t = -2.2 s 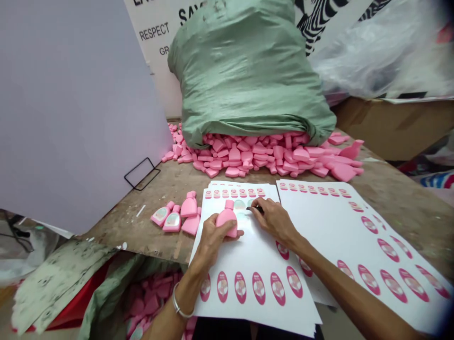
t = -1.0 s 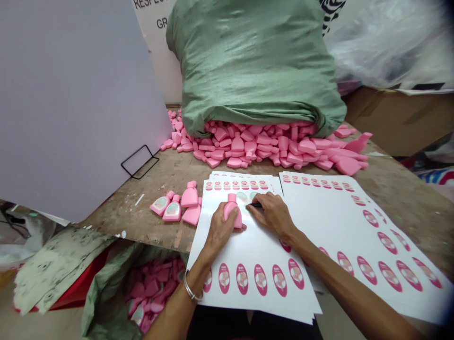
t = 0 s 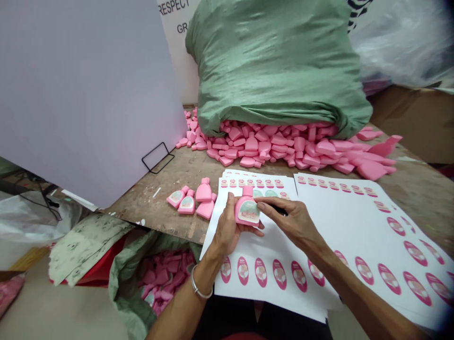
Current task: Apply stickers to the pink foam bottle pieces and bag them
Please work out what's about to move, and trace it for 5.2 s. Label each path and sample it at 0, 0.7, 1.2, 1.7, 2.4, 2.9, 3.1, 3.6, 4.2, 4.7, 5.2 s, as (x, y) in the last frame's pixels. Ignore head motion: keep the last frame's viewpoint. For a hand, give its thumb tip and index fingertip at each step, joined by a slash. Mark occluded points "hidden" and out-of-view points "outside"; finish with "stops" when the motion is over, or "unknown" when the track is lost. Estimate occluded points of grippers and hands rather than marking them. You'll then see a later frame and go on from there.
small black sticker-lifting tool: (275, 206) (274, 193) (258, 162) (277, 179) (288, 196) (286, 197) (301, 195) (295, 201) (294, 199) (277, 187) (275, 191)
pink foam bottle: (247, 209) (251, 209) (220, 216) (196, 222) stops
pink foam bottle: hidden hidden hidden (256, 193) (267, 202) (265, 199) (263, 196) (267, 198) (266, 197) (269, 206) (234, 203)
pale green sticker: (270, 194) (270, 194) (270, 194) (270, 194) (270, 194) (270, 194) (279, 194) (268, 200) (266, 199) (268, 210) hidden
left hand: (231, 191)/(258, 200) (268, 217)/(263, 207) (198, 197)/(187, 182) (263, 200)/(260, 199) (275, 196)/(270, 198) (273, 192)/(268, 196) (272, 189)/(267, 192) (257, 181)/(277, 193) (257, 181)/(275, 193) (277, 212)/(273, 200) (214, 190)/(211, 174)
right hand: (258, 205)/(254, 202) (254, 207)/(260, 185) (257, 163)/(260, 161) (268, 185)/(266, 184) (286, 196)/(286, 198) (279, 196)/(285, 198) (288, 192)/(296, 196) (279, 197)/(274, 195) (276, 196)/(272, 194) (266, 191)/(271, 176) unknown

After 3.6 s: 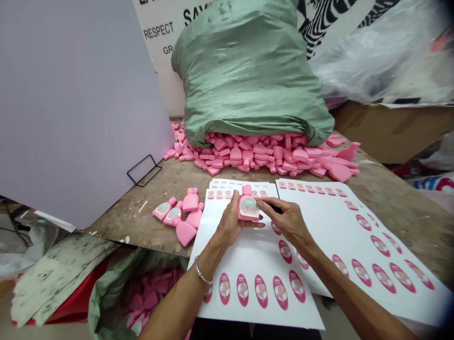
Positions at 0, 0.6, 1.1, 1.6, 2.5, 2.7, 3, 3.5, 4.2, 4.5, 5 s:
small black sticker-lifting tool: (273, 207) (271, 205) (258, 194) (257, 197) (256, 202) (254, 201) (264, 200) (271, 212) stops
pink foam bottle: (248, 205) (246, 205) (250, 213) (218, 213) (173, 213) stops
pink foam bottle: hidden hidden hidden hidden (234, 206) (234, 206) (231, 204) (240, 215) stops
pale green sticker: (249, 207) (247, 206) (250, 217) hidden hidden hidden hidden hidden hidden hidden hidden
pale green sticker: (242, 203) (242, 203) (242, 203) (242, 203) (242, 203) (242, 203) (246, 203) (245, 217) stops
left hand: (238, 189)/(258, 199) (238, 189)/(255, 200) (256, 218)/(254, 207) (200, 200)/(197, 184) (239, 198)/(238, 202) (240, 198)/(238, 203) (235, 195)/(236, 201) (224, 197)/(249, 204) (222, 196)/(250, 201) (224, 196)/(252, 202) (247, 208)/(252, 206)
right hand: (258, 204)/(255, 202) (256, 203)/(254, 201) (247, 199)/(252, 184) unknown

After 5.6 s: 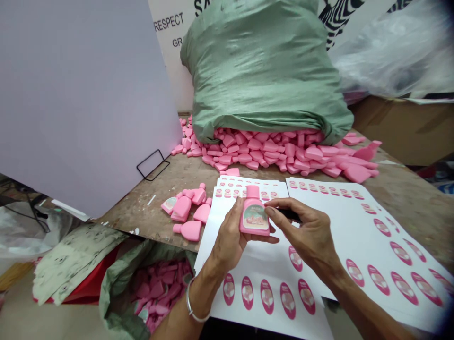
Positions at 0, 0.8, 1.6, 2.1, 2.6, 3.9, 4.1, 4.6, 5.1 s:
small black sticker-lifting tool: (287, 212) (267, 205) (269, 217) (274, 219) (268, 217) hidden hidden hidden hidden
pink foam bottle: (189, 230) (189, 230) (189, 230) (189, 230) (189, 230) (130, 295) hidden hidden hidden
pink foam bottle: (254, 213) (245, 221) (251, 232) (250, 232) (251, 230) hidden hidden hidden hidden
bunch of labelled pink foam bottles: (191, 203) (191, 203) (191, 203) (191, 203) (191, 203) (157, 261) (146, 299) hidden hidden
pink foam bottle: (232, 172) (232, 172) (232, 172) (232, 172) (232, 172) (232, 172) (232, 172) (229, 171) (243, 175)
pale green sticker: (255, 217) hidden (252, 234) (250, 233) (251, 231) hidden hidden hidden hidden
left hand: (243, 197)/(263, 206) (254, 220)/(263, 221) (236, 208)/(266, 219) (232, 209)/(261, 216) (237, 209)/(259, 219) (141, 250)/(149, 240) (134, 283)/(140, 269) (231, 195)/(230, 204) (247, 186)/(250, 189)
right hand: (267, 209)/(267, 208) (255, 220)/(252, 193) (251, 216)/(256, 222) (257, 216)/(256, 225) (249, 228)/(255, 211) unknown

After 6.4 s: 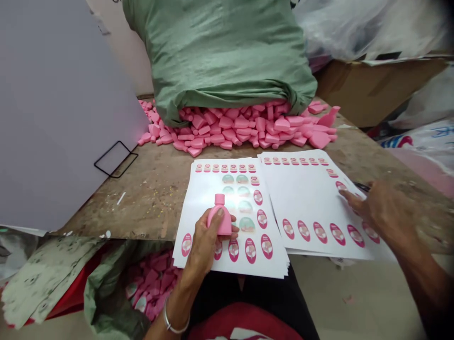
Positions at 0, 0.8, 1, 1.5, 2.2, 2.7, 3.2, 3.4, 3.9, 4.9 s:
small black sticker-lifting tool: (362, 187) (263, 220) (264, 221) (263, 224) (265, 210) (260, 172) (257, 149) (246, 186) (245, 215) (244, 220)
pink foam bottle: (220, 218) (235, 225) (231, 224) (232, 228) (229, 229) (167, 207) (162, 206) stops
pink foam bottle: hidden hidden hidden hidden hidden hidden (241, 148) (228, 204) (212, 228) hidden
pale green sticker: (247, 225) (247, 225) (246, 226) (235, 232) (231, 232) (170, 208) (163, 207) (158, 206) stops
pale green sticker: hidden hidden hidden hidden hidden (230, 221) (230, 221) (230, 221) (230, 221) (222, 226)
left hand: (225, 210)/(230, 215) (240, 217)/(241, 217) (234, 216)/(237, 215) (214, 214)/(243, 217) (243, 231)/(244, 223) (171, 204)/(168, 204) unknown
right hand: (339, 188)/(359, 186) (256, 220)/(260, 221) (256, 220)/(262, 222) (244, 224)/(243, 219) (240, 219)/(245, 201) (252, 142)/(258, 143) (253, 155)/(252, 151) (249, 192)/(235, 190) (242, 217)/(243, 216) (231, 218)/(230, 216)

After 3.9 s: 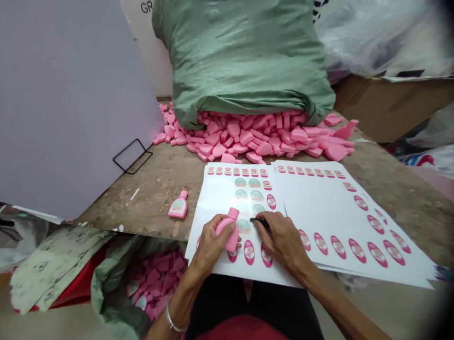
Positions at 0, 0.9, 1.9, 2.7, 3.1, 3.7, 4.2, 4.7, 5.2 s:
small black sticker-lifting tool: (260, 221) (263, 225) (253, 207) (268, 198) (273, 204) (273, 210) (272, 205) (284, 205) (274, 211)
pink foam bottle: (228, 230) hidden (233, 235) (192, 196) stops
pink foam bottle: hidden hidden hidden (245, 221) (246, 219) (248, 216) (247, 215) (245, 212) (248, 215)
pale green sticker: (243, 227) (238, 230) (235, 238) hidden hidden hidden hidden hidden hidden
pale green sticker: (258, 210) (258, 210) (258, 210) (258, 210) (258, 210) (258, 210) (258, 210) (262, 212) (251, 218)
right hand: (257, 223)/(257, 222) (249, 222)/(247, 221) (242, 208)/(246, 194) (265, 207)/(259, 200) (270, 204)/(271, 205) (267, 206)/(274, 206) (268, 204)/(269, 207) (268, 203)/(275, 206) (260, 210)/(255, 206)

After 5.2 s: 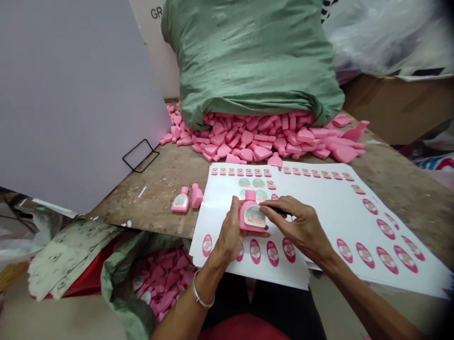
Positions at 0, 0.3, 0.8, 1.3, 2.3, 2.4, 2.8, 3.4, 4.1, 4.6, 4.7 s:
small black sticker-lifting tool: (278, 211) (277, 211) (274, 196) (267, 150) (263, 203) (263, 203) (258, 205) (260, 207) (269, 173) (287, 160) (290, 158)
pink foam bottle: (252, 213) (251, 214) (256, 216) (228, 207) (188, 193) stops
pink foam bottle: hidden hidden hidden (260, 150) (236, 209) (237, 208) (236, 207) (233, 208) (219, 201) (191, 177) (191, 177)
pale green sticker: hidden hidden hidden (247, 207) (247, 207) (247, 207) (247, 207) (238, 211) (223, 208) hidden hidden
left hand: (236, 195)/(260, 200) (236, 196)/(260, 201) (264, 222)/(263, 208) unknown
right hand: (264, 209)/(259, 205) (262, 210)/(258, 205) (258, 205)/(262, 185) (257, 155)/(269, 152) (257, 203)/(259, 206) (257, 202)/(260, 205) (253, 205)/(259, 207) (246, 206)/(243, 204) (254, 179)/(260, 172) unknown

